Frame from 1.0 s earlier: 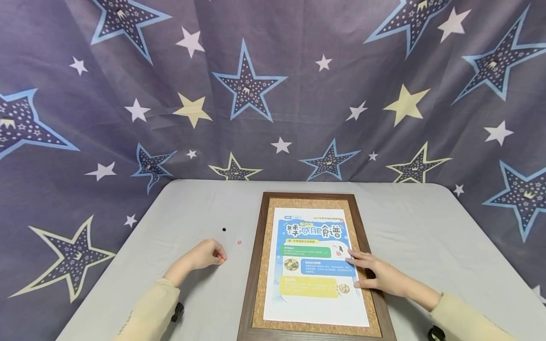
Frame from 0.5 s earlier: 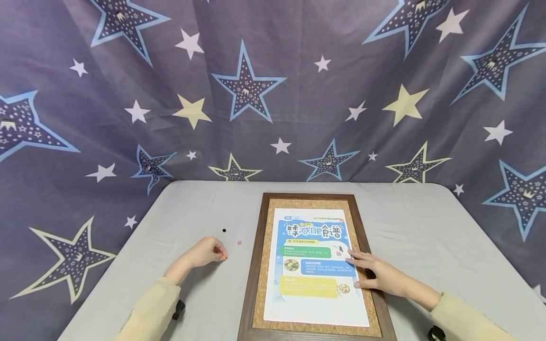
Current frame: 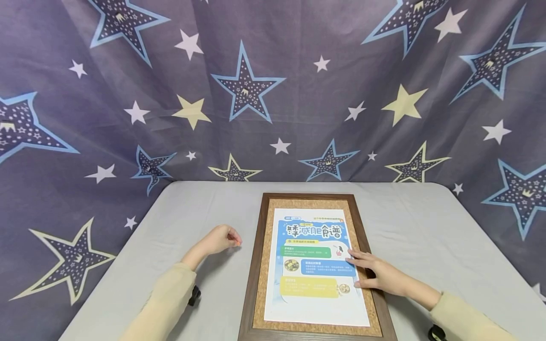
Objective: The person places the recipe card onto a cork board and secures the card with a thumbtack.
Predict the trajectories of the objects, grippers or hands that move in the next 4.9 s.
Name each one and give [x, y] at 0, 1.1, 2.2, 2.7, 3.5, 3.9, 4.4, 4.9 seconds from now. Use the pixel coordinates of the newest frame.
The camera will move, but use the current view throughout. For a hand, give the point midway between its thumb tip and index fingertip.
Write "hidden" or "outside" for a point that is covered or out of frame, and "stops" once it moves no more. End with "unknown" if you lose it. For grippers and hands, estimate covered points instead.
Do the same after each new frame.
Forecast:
orange thumbtack: [238, 243] [268, 227] [276, 219] stops
left hand: [234, 242] [261, 225] [272, 217] stops

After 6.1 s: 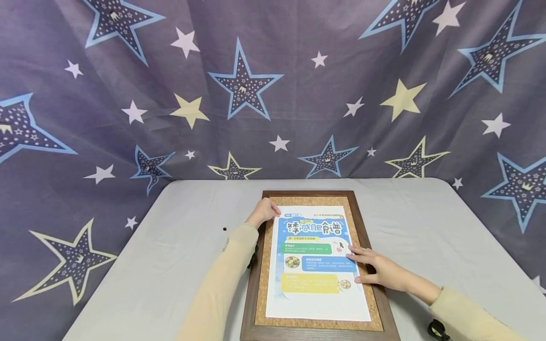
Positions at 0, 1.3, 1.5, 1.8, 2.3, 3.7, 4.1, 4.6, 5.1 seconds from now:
left hand: [273, 213] [268, 218] [266, 219] [259, 221] [248, 227] [237, 243] stops

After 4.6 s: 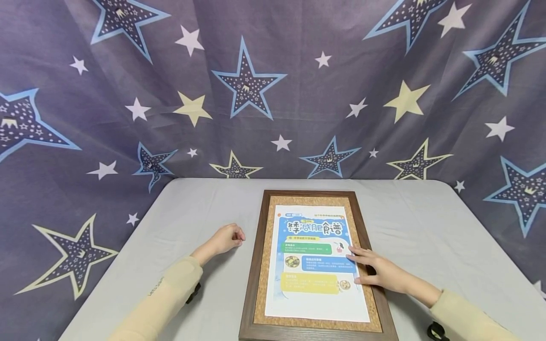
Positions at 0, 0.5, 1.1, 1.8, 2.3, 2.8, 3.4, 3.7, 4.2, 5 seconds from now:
pink thumbtack: [240, 240] [240, 239] [240, 239] [239, 239] [239, 239] [241, 240] [250, 242] [256, 244] [271, 249] [301, 264]
left hand: [238, 241] [237, 241] [237, 240] [237, 238] [236, 238] [238, 238] [246, 240] [252, 242] [267, 248] [297, 262]

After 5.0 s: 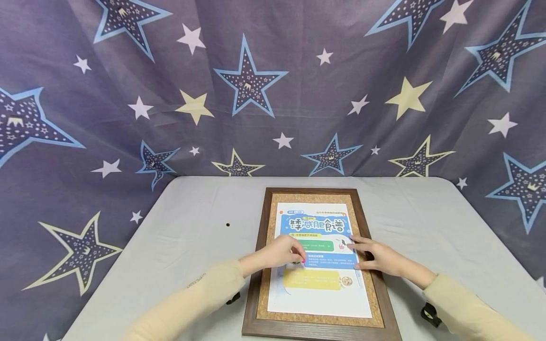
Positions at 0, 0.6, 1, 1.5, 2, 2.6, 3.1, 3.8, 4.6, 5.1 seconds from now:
pink thumbtack: [303, 260] [324, 269] [337, 278] [349, 290] [355, 301] [360, 306] stops
left hand: [299, 259] [319, 267] [331, 276] [343, 288] [350, 297] [354, 301] stops

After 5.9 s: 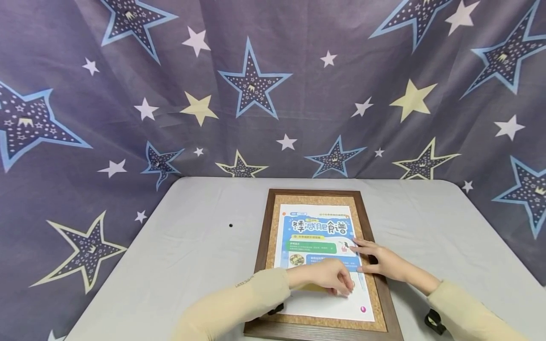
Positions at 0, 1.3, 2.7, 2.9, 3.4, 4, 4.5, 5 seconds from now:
left hand: [344, 291] [269, 234] [229, 226] stops

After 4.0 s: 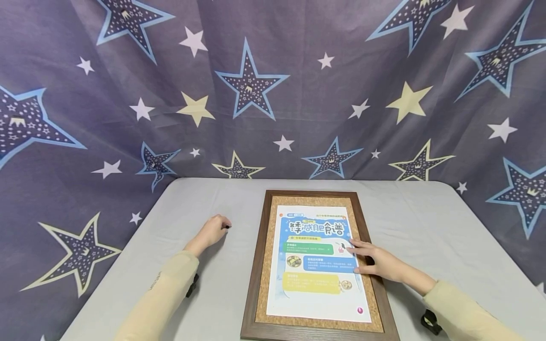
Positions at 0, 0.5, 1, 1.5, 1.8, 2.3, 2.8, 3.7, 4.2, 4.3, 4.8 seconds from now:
black thumbtack: [227, 226] [227, 227] [227, 227] [230, 229] [232, 231] [241, 238] [250, 247] [270, 270] [272, 284] [273, 285] [273, 296]
left hand: [224, 227] [224, 227] [224, 227] [225, 227] [227, 229] [235, 237] [244, 246] [265, 270] [267, 282] [267, 285] [268, 293]

